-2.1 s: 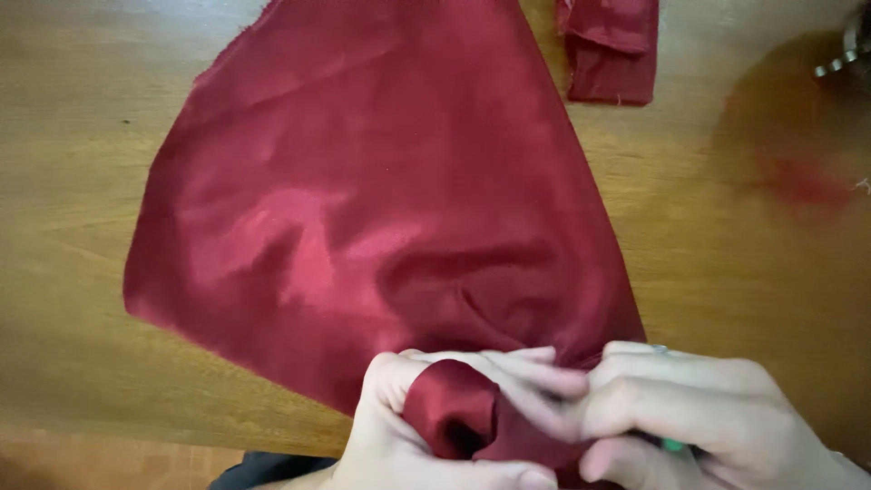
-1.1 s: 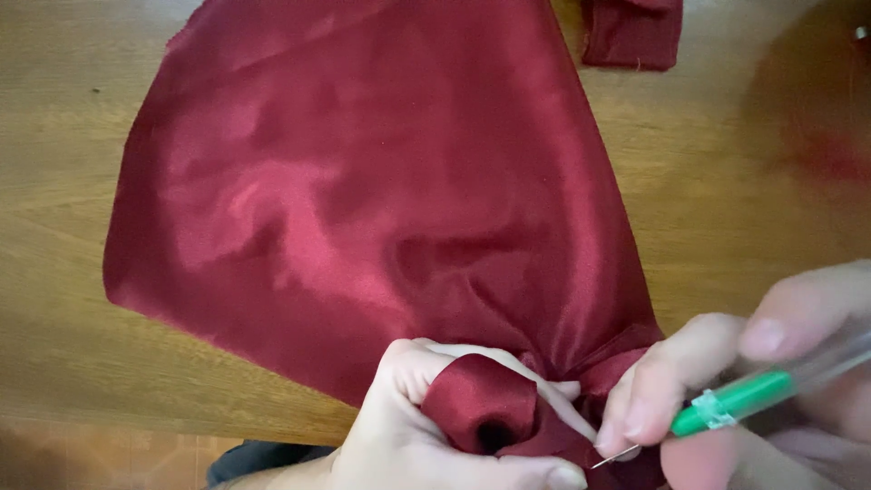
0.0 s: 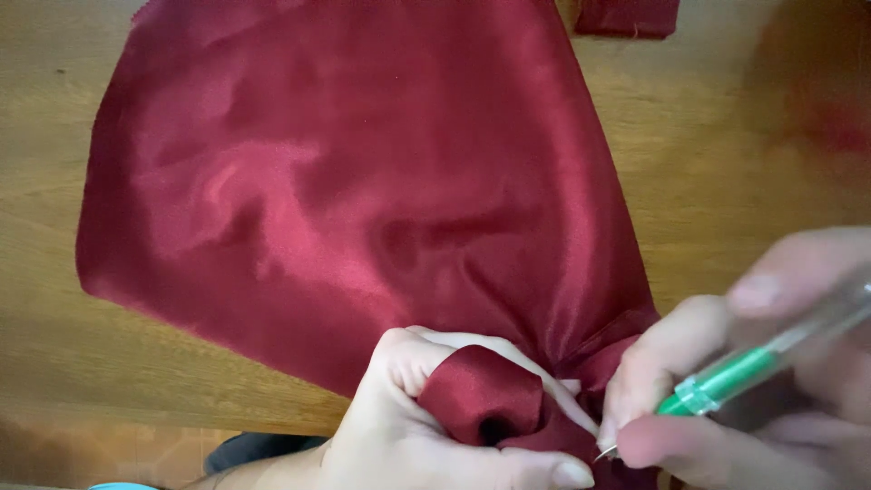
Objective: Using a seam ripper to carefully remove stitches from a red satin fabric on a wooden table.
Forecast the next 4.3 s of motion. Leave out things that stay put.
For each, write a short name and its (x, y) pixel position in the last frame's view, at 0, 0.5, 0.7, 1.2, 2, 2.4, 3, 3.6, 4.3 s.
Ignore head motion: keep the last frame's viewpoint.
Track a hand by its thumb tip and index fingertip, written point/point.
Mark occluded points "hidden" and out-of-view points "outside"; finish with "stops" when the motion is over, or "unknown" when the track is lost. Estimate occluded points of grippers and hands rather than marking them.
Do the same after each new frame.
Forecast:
large red satin fabric: (370, 197) (373, 202) (373, 203) (371, 201) (366, 191) (374, 192) (389, 191) (389, 183) (366, 173)
green seam ripper: (714, 387) (635, 357) (637, 381) hidden hidden hidden hidden hidden (689, 457)
left hand: (579, 484)/(581, 434) (581, 489)/(584, 427) (585, 478)/(581, 427) (595, 459)/(584, 418) (573, 406)/(565, 363) (589, 422)/(582, 369) (578, 414)/(574, 374) (561, 410)/(552, 358) (546, 484)/(563, 416)
right hand: (644, 448)/(729, 294) (589, 413)/(612, 265) (597, 463)/(615, 283) unknown

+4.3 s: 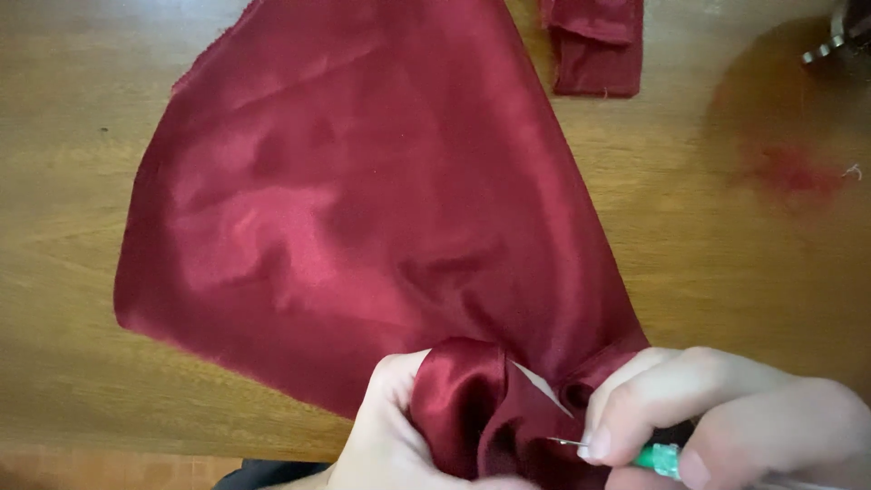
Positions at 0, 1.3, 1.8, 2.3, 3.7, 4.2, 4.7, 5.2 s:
large red satin fabric: (378, 218) (385, 231) (394, 232) (405, 243) (396, 232) (398, 233) (395, 236) (391, 235)
green seam ripper: (663, 460) (718, 467) (688, 418) (640, 370) (700, 428) (693, 430) (671, 402) (694, 415)
left hand: (536, 482)/(552, 427) (553, 480)/outside (555, 486)/(530, 473) (567, 483)/(550, 461) (551, 470)/(556, 433) (550, 469)/(558, 429) (556, 478)/(553, 454) (552, 471)/(548, 444)
right hand: outside/(705, 482) outside/(624, 467) (621, 473)/(691, 358) (622, 409)/(623, 309) (637, 471)/(723, 375) (616, 467)/(650, 409) (639, 467)/(710, 331) (651, 469)/(758, 330)

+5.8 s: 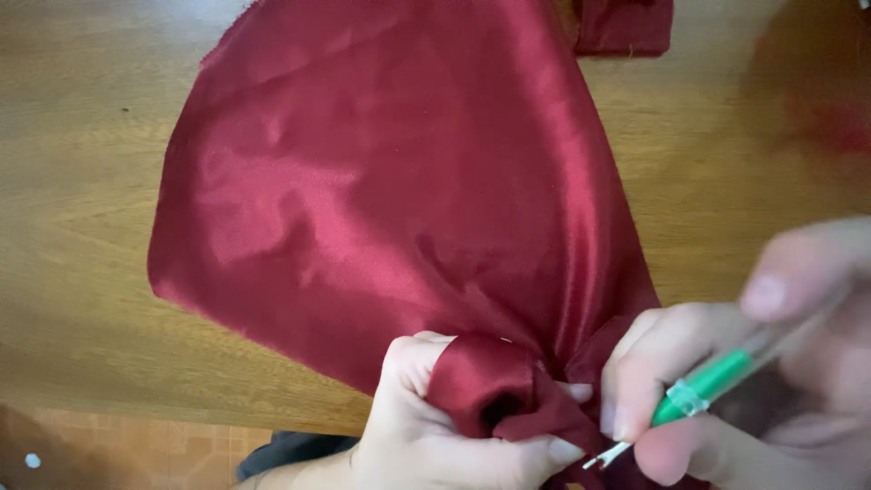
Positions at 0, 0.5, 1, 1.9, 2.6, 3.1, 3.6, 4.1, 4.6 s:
green seam ripper: (701, 388) (756, 330) hidden hidden hidden hidden (724, 400) (711, 393) (706, 392)
left hand: (582, 447)/(576, 412) (557, 416)/(545, 389) (576, 427)/(557, 400) (587, 429)/(560, 415) (555, 413)/(555, 360) (556, 426)/(549, 371) (559, 433)/(545, 378) (561, 427)/(542, 396) (563, 425)/(539, 394)
right hand: (664, 453)/(762, 316) (742, 353)/(769, 243) (598, 415)/(582, 399) (694, 372)/(681, 386) (559, 447)/(590, 435) unknown

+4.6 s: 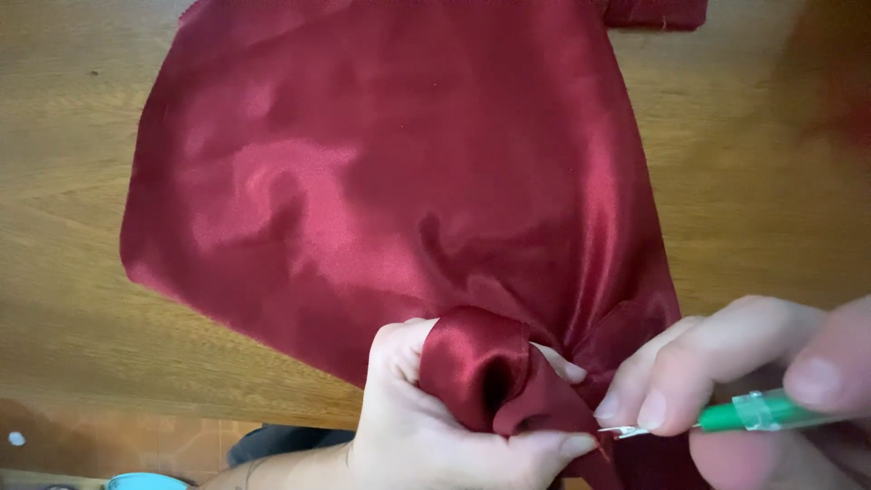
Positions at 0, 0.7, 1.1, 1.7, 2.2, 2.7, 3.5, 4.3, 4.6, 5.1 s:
green seam ripper: (759, 411) (758, 404) (758, 418) (716, 347) (683, 331) (673, 329) (723, 354) (724, 365) (686, 337) (662, 326)
left hand: (592, 439)/(562, 403) (590, 441)/(561, 398) (593, 435)/(562, 413) (583, 465)/(576, 390) (582, 464)/(572, 405) (585, 457)/(570, 412) (587, 449)/(553, 423) (589, 455)/(558, 426) (574, 469)/(564, 416) (600, 428)/(546, 427)
right hand: (749, 440)/(796, 388) (744, 436)/(796, 377) (739, 442)/(794, 404) (690, 389)/(714, 324) (666, 375)/(676, 322) (661, 369)/(667, 322) (719, 377)/(732, 324) (712, 393)/(731, 336) (672, 377)/(684, 324) (652, 359)/(652, 320)

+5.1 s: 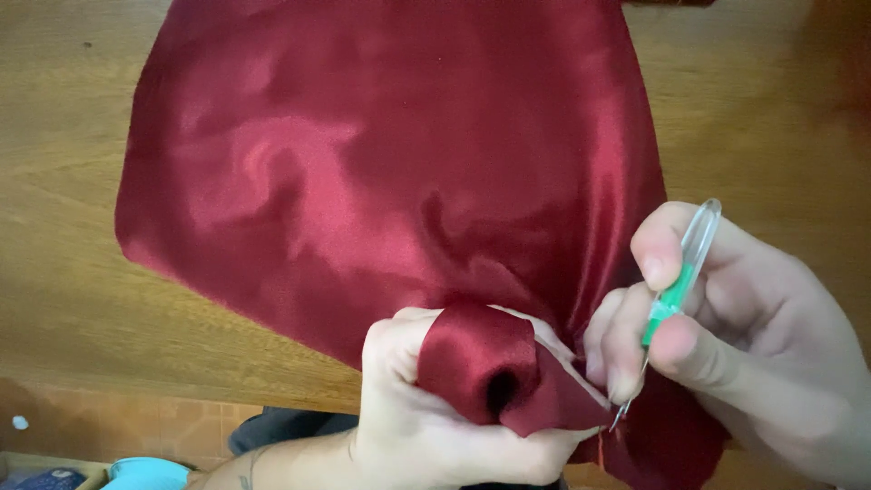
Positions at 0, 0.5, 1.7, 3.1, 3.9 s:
large red satin fabric: (407, 174) (409, 175) (413, 186) (463, 130) (487, 137)
green seam ripper: (668, 306) (797, 298) (758, 329) (764, 446) hidden
left hand: (602, 409)/(546, 407) (579, 404)/(554, 329) (577, 401)/(554, 362) (665, 430)/(578, 427) (666, 418)/(659, 394)
right hand: (657, 339)/(657, 301) (799, 316)/(790, 268) (673, 283)/(711, 355) (735, 463)/(657, 397) outside

